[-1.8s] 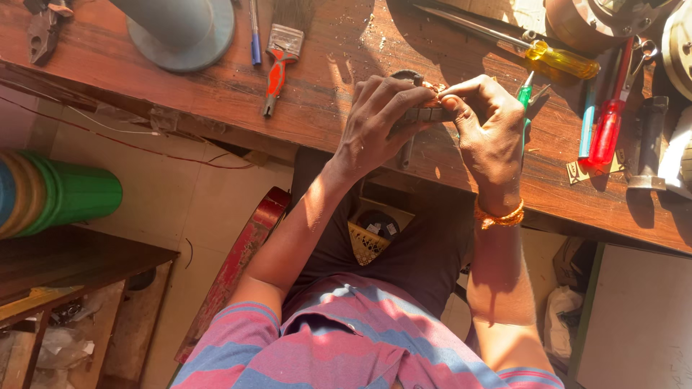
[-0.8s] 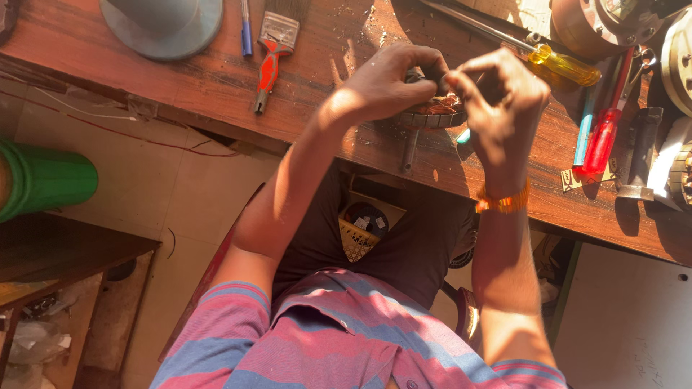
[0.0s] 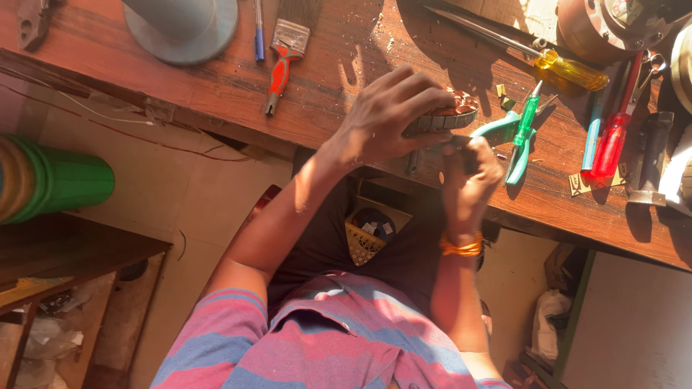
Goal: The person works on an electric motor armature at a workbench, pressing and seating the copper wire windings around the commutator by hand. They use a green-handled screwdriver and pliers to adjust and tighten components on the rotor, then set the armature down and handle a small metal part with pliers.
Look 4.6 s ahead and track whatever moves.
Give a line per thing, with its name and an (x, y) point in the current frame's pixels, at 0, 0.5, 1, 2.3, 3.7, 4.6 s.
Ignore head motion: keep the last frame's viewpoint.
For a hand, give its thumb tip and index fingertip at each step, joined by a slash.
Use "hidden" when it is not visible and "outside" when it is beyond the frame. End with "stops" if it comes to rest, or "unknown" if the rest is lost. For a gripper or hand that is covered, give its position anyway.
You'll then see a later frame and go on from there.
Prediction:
left hand: (449, 141)/(452, 97) (443, 130)/(445, 96) (456, 89)/(456, 70) (447, 130)/(446, 100) (426, 102)/(436, 99) (447, 130)/(453, 97)
right hand: (447, 144)/(458, 157) (466, 99)/(471, 98) (460, 62)/(473, 62) (496, 118)/(501, 117) (437, 120)/(454, 121) (485, 129)/(487, 122)

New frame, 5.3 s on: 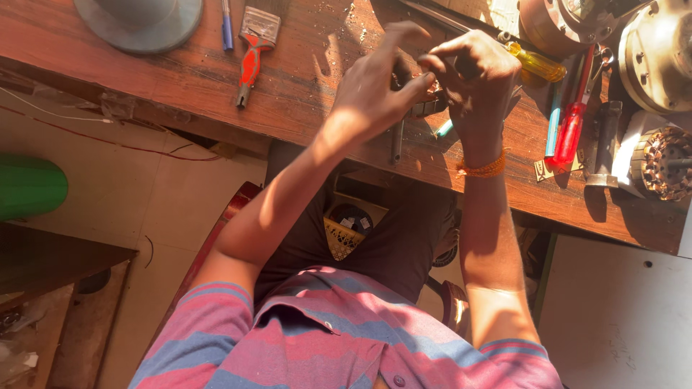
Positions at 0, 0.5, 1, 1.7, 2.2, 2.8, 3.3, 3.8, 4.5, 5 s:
left hand: (427, 82)/(415, 41) (404, 91)/(412, 89) (420, 126)/(421, 57) (420, 119)/(420, 91) (421, 119)/(418, 89) (424, 79)/(423, 78) (410, 92)/(415, 88) (419, 123)/(414, 76) (420, 120)/(414, 83) (424, 122)/(421, 79)
right hand: (421, 56)/(438, 52) (414, 112)/(429, 111) (400, 139)/(405, 140) (460, 127)/(465, 125) (449, 77)/(452, 74) (417, 70)/(431, 68) (412, 126)/(416, 121) (416, 136)/(421, 135) (438, 95)/(446, 92) (437, 75)/(441, 69)

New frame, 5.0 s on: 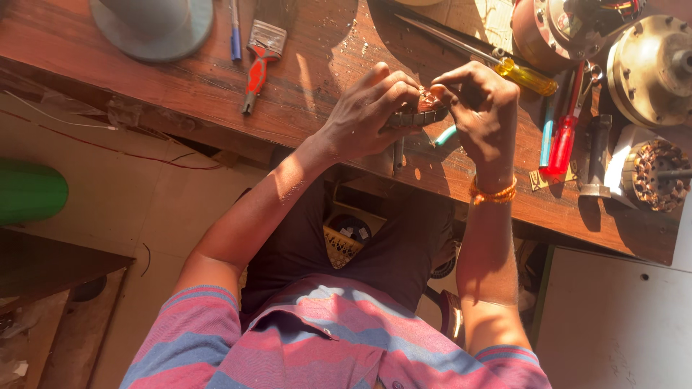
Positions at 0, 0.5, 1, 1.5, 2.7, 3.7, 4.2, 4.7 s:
left hand: (423, 133)/(420, 92) (428, 86)/(429, 68) (405, 100)/(411, 101) (418, 134)/(423, 92) (419, 89)/(427, 68) (406, 105)/(414, 100) (417, 133)/(419, 99) (417, 129)/(414, 100)
right hand: (435, 88)/(439, 82) (420, 64)/(440, 65) (405, 132)/(418, 127) (414, 141)/(421, 146) (414, 71)/(437, 70) (409, 139)/(414, 142) (434, 150)/(440, 149) (442, 106)/(451, 103)

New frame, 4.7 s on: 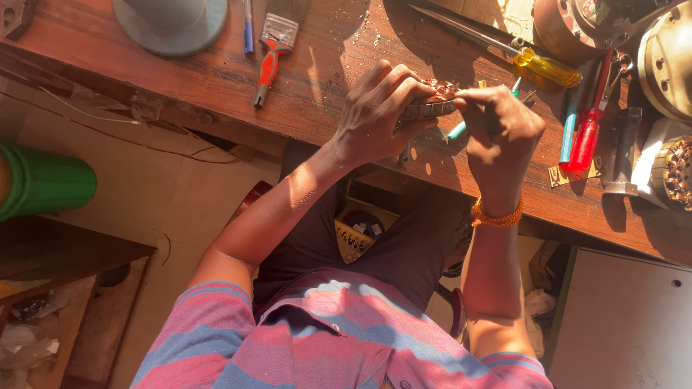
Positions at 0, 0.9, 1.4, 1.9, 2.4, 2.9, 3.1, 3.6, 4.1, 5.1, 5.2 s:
round motor armature with copper windings: (424, 102) (415, 100) (424, 103) (427, 105) (422, 100) (419, 101) (424, 101) (421, 103) (408, 103) (424, 117) (425, 119)
left hand: (431, 123)/(428, 93) (415, 93)/(420, 94) (425, 139)/(434, 81) (433, 127)/(432, 93) (433, 112)/(427, 76) (422, 95)/(428, 94) (429, 93)/(438, 91) (417, 140)/(433, 87) (408, 128)/(414, 96) (408, 158)/(404, 134) (403, 151)/(401, 132)
right hand: (457, 98)/(466, 96) (421, 109)/(437, 98) (424, 138)/(438, 147) (466, 116)/(474, 115) (436, 77)/(454, 73) (427, 106)/(450, 99) (425, 130)/(438, 126) (418, 143)/(418, 143) (488, 147)/(482, 156) (492, 137)/(537, 115) (499, 136)/(531, 122)

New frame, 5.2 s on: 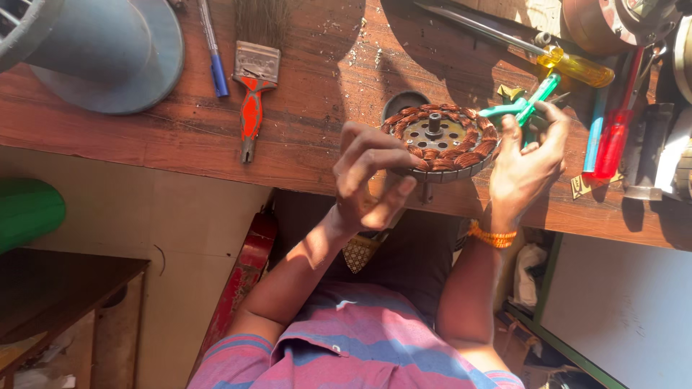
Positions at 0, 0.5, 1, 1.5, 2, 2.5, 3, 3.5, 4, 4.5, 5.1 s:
round motor armature with copper windings: (438, 140) (441, 139) (439, 132) (439, 130) (438, 128) (432, 126) stops
green-handled screwdriver: (535, 102) (626, 194) (560, 210) (540, 236) (545, 219) (532, 205) (557, 181) (575, 154) (544, 203) (510, 212) (549, 192)
left hand: (415, 177)/(410, 157) (472, 179)/(469, 141) (468, 171)/(459, 134) (460, 168)/(464, 130) (460, 162)/(462, 125) (451, 157)/(457, 121) (445, 157)/(447, 116) (442, 155)/(443, 113) (439, 150)/(447, 120) (435, 149)/(447, 122) (442, 148)/(450, 119)
right hand: (505, 121)/(542, 106) (584, 213)/(646, 186) (542, 213)/(561, 187) (495, 199)/(503, 183) (480, 179)/(506, 164) (475, 159)/(497, 151) (512, 157)/(513, 144) (499, 127)/(528, 121) (478, 160)/(504, 162) (469, 163)/(482, 163) (492, 150)/(513, 150)

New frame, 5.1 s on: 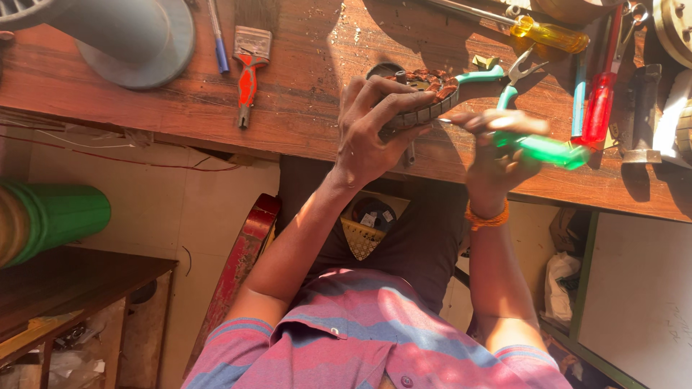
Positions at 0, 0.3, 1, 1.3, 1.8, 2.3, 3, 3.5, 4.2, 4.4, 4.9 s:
green-handled screwdriver: (521, 144) (530, 149) (512, 100) (501, 82) (498, 134) (481, 162) (520, 130) (499, 149) (486, 131) (465, 148) (553, 146)
left hand: (430, 125)/(431, 92) (429, 127)/(427, 90) (431, 130)/(430, 93) (421, 128)/(421, 92) (423, 125)/(421, 90) (423, 133)/(421, 99) (431, 134)/(428, 101) (431, 134)/(422, 99) (362, 135)/(391, 107) (355, 133)/(387, 107) (349, 135)/(385, 111)
right hand: (478, 123)/(499, 122) (492, 139)/(516, 126) (465, 102)/(479, 87) (460, 96)/(469, 77) (455, 117)/(476, 110) (445, 130)/(466, 131) (478, 118)/(489, 107) (460, 125)/(482, 120) (445, 124)/(456, 111) (435, 129)/(435, 125) (511, 133)/(530, 124)

